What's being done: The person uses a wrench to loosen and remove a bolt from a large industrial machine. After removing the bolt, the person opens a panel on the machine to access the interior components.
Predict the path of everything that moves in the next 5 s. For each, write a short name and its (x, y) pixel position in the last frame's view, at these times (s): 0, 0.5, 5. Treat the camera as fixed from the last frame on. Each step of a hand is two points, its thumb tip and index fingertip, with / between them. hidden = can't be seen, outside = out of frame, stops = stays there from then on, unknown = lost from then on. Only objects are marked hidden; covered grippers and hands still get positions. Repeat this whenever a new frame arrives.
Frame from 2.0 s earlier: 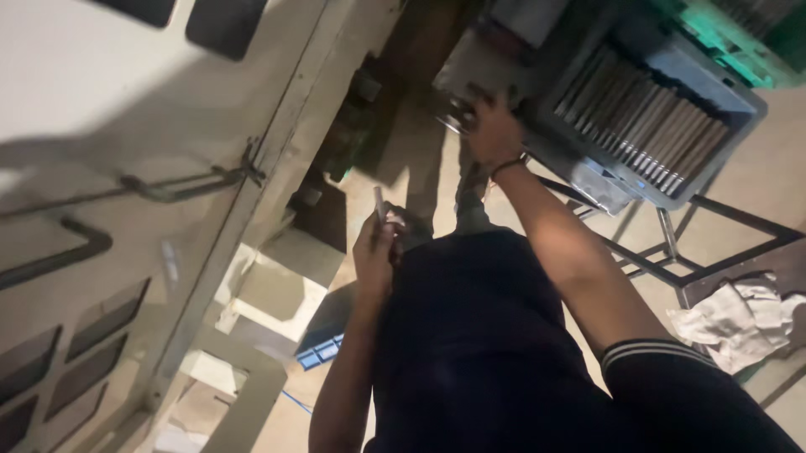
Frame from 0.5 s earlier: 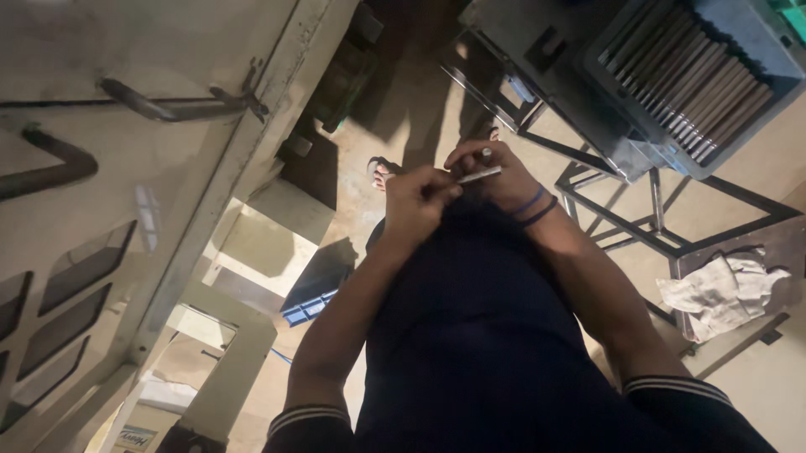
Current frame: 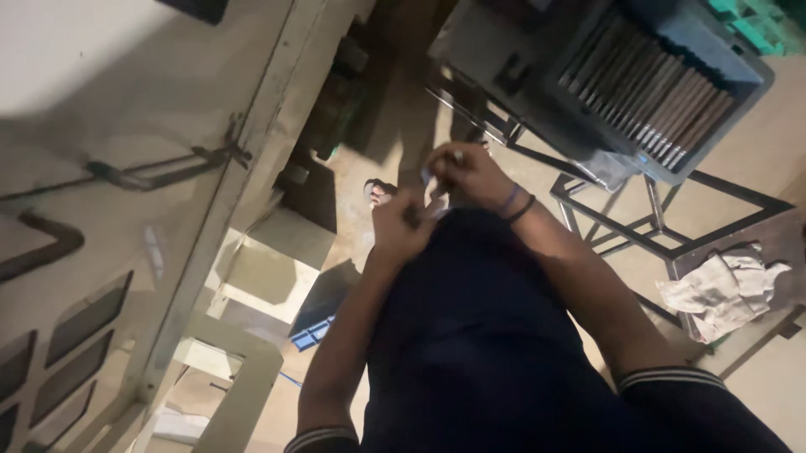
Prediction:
short steel rod: (429, 193) (398, 186) hidden
short steel rod: (457, 156) (520, 55) (557, 287)
U-shaped metal snap gauge: (438, 174) (501, 37) hidden
left hand: (444, 205)/(419, 202) (417, 188)/(414, 177) unknown
right hand: (437, 165)/(428, 166) (508, 33)/(508, 27) (577, 266)/(575, 263)

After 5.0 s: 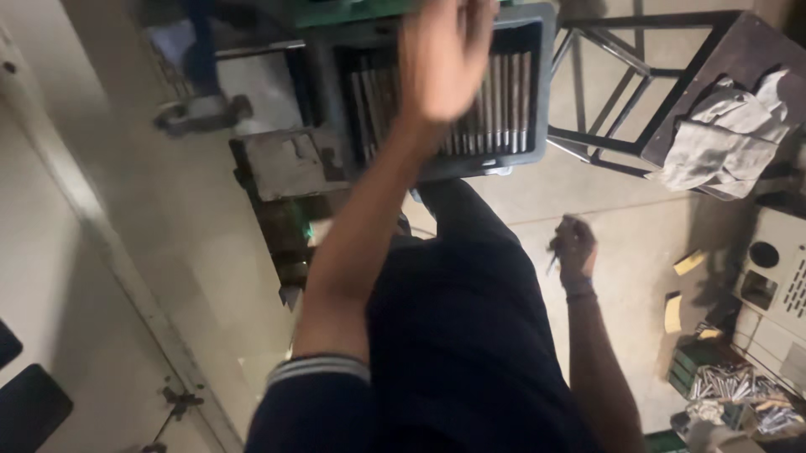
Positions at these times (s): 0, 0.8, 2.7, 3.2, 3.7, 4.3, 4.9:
short steel rod: (557, 253) (372, 263) hidden hidden hidden hidden (401, 283)
U-shaped metal snap gauge: hidden (268, 206) hidden hidden hidden hidden (398, 278)
right hand: (562, 222)/(561, 217) (379, 331)/(378, 267) (540, 286)/(550, 279) (542, 290)/(548, 281) (547, 281)/(556, 275) (484, 249)/(491, 234) (417, 263)/(408, 256)

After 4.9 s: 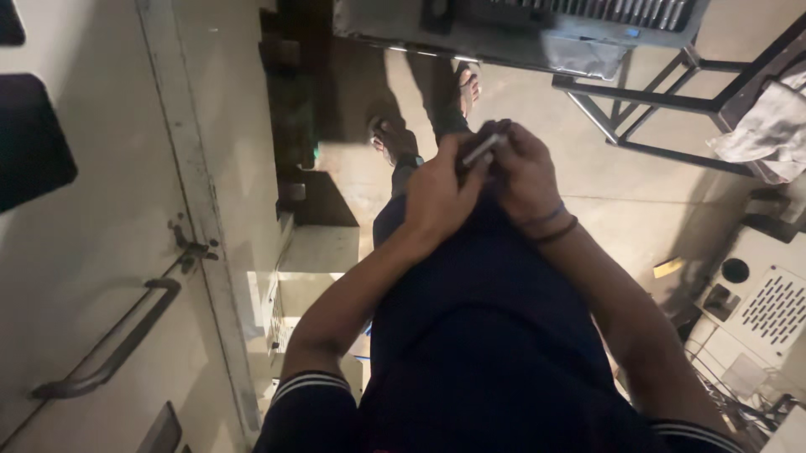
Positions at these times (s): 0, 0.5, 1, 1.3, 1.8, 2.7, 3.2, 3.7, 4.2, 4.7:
short steel rod: (479, 152) (495, 173) (493, 192) (460, 183) (361, 195) (440, 136) (469, 149) (432, 197) (378, 215) (406, 123)
U-shaped metal snap gauge: (487, 136) (476, 166) (468, 182) (441, 174) outside outside stops
dark U-shaped snap gauge: (437, 14) hidden hidden hidden hidden (441, 119) (429, 169) (405, 195) (440, 12) (437, 12)
left hand: (483, 158)/(465, 138) (473, 187)/(474, 171) (475, 203)/(466, 191) (473, 198)/(438, 177) (385, 179)/(375, 198) (446, 158)/(432, 149) (468, 177)/(461, 170) (449, 198)/(429, 210) (387, 207)/(381, 215) (417, 165)/(395, 139)
right hand: (498, 137)/(485, 129) (487, 169)/(470, 150) (468, 198)/(465, 177) (453, 161)/(443, 159) outside (459, 104)/(435, 93) (459, 144)/(430, 143) (421, 174)/(398, 166) (449, 9)/outside (427, 111)/(410, 91)

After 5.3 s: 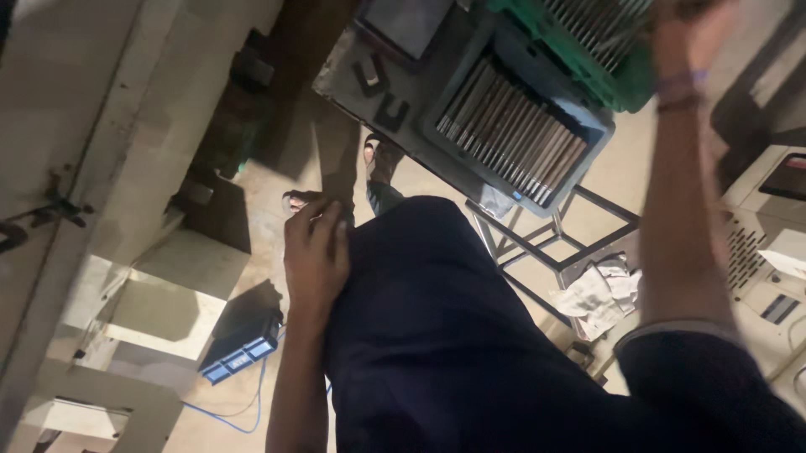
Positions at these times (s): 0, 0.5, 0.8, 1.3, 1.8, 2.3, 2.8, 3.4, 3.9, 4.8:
pair of steel rods: hidden hidden hidden hidden hidden hidden (269, 169) (66, 114) (63, 148) (57, 155)
left hand: (342, 224)/(337, 202) (336, 240)/(330, 221) (315, 251)/(305, 235) unknown
right hand: outside (630, 14)/outside (660, 5)/outside (533, 120)/(547, 103) (519, 109)/(552, 80) (502, 86)/(518, 79) (255, 141)/(232, 132) (18, 113)/outside outside outside

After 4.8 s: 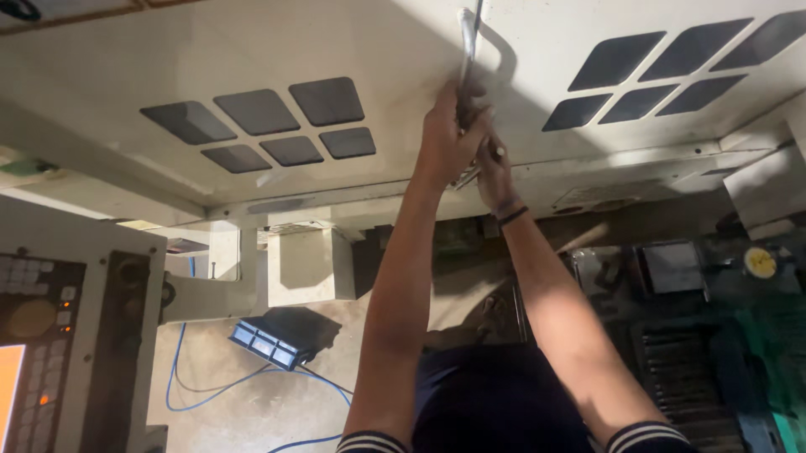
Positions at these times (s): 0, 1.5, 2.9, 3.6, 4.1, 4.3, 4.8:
pair of steel rods: (480, 169) (480, 149) stops
cream sliding machine door with windows: (642, 69) (652, 50) (649, 49) (652, 49) (647, 48) (651, 47) (644, 47)
left hand: (488, 112)/(476, 84) (480, 91)/(466, 76) (468, 91)/(455, 82) (470, 92)/(456, 80) stops
right hand: (478, 135)/(470, 115) (476, 109)/(471, 91) (472, 113)/(469, 118) stops

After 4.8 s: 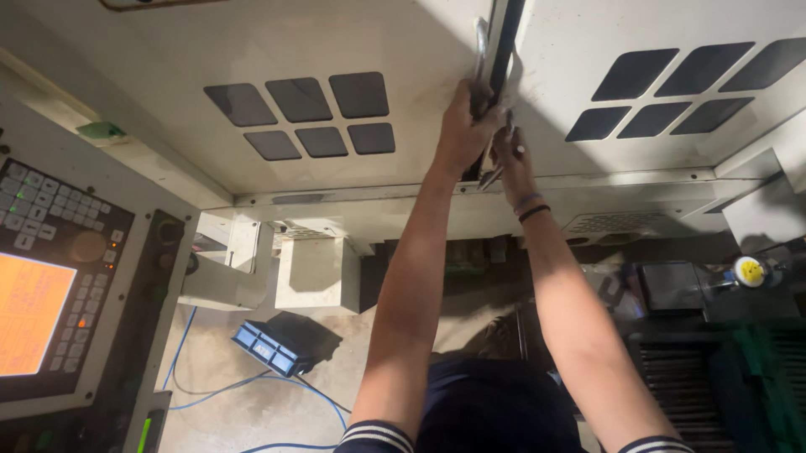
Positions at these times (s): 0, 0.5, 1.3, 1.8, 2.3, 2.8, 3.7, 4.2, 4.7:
pair of steel rods: (500, 170) (500, 168) (500, 168) (501, 168) (503, 166) (501, 172) (506, 182) stops
left hand: (500, 109)/(487, 95) (498, 108)/(486, 95) (500, 108)/(487, 93) (502, 108)/(488, 93) (501, 104)/(488, 94) (505, 104)/(484, 108) (509, 116)/(494, 116) (511, 121)/(487, 127) (510, 125)/(485, 130)
right hand: (499, 131)/(494, 133) (497, 135)/(495, 137) (498, 130)/(497, 136) (499, 131)/(497, 134) (500, 128)/(498, 131) (516, 122)/(509, 144) (527, 142)/(517, 155) (534, 141)/(516, 159) (536, 145)/(507, 154)

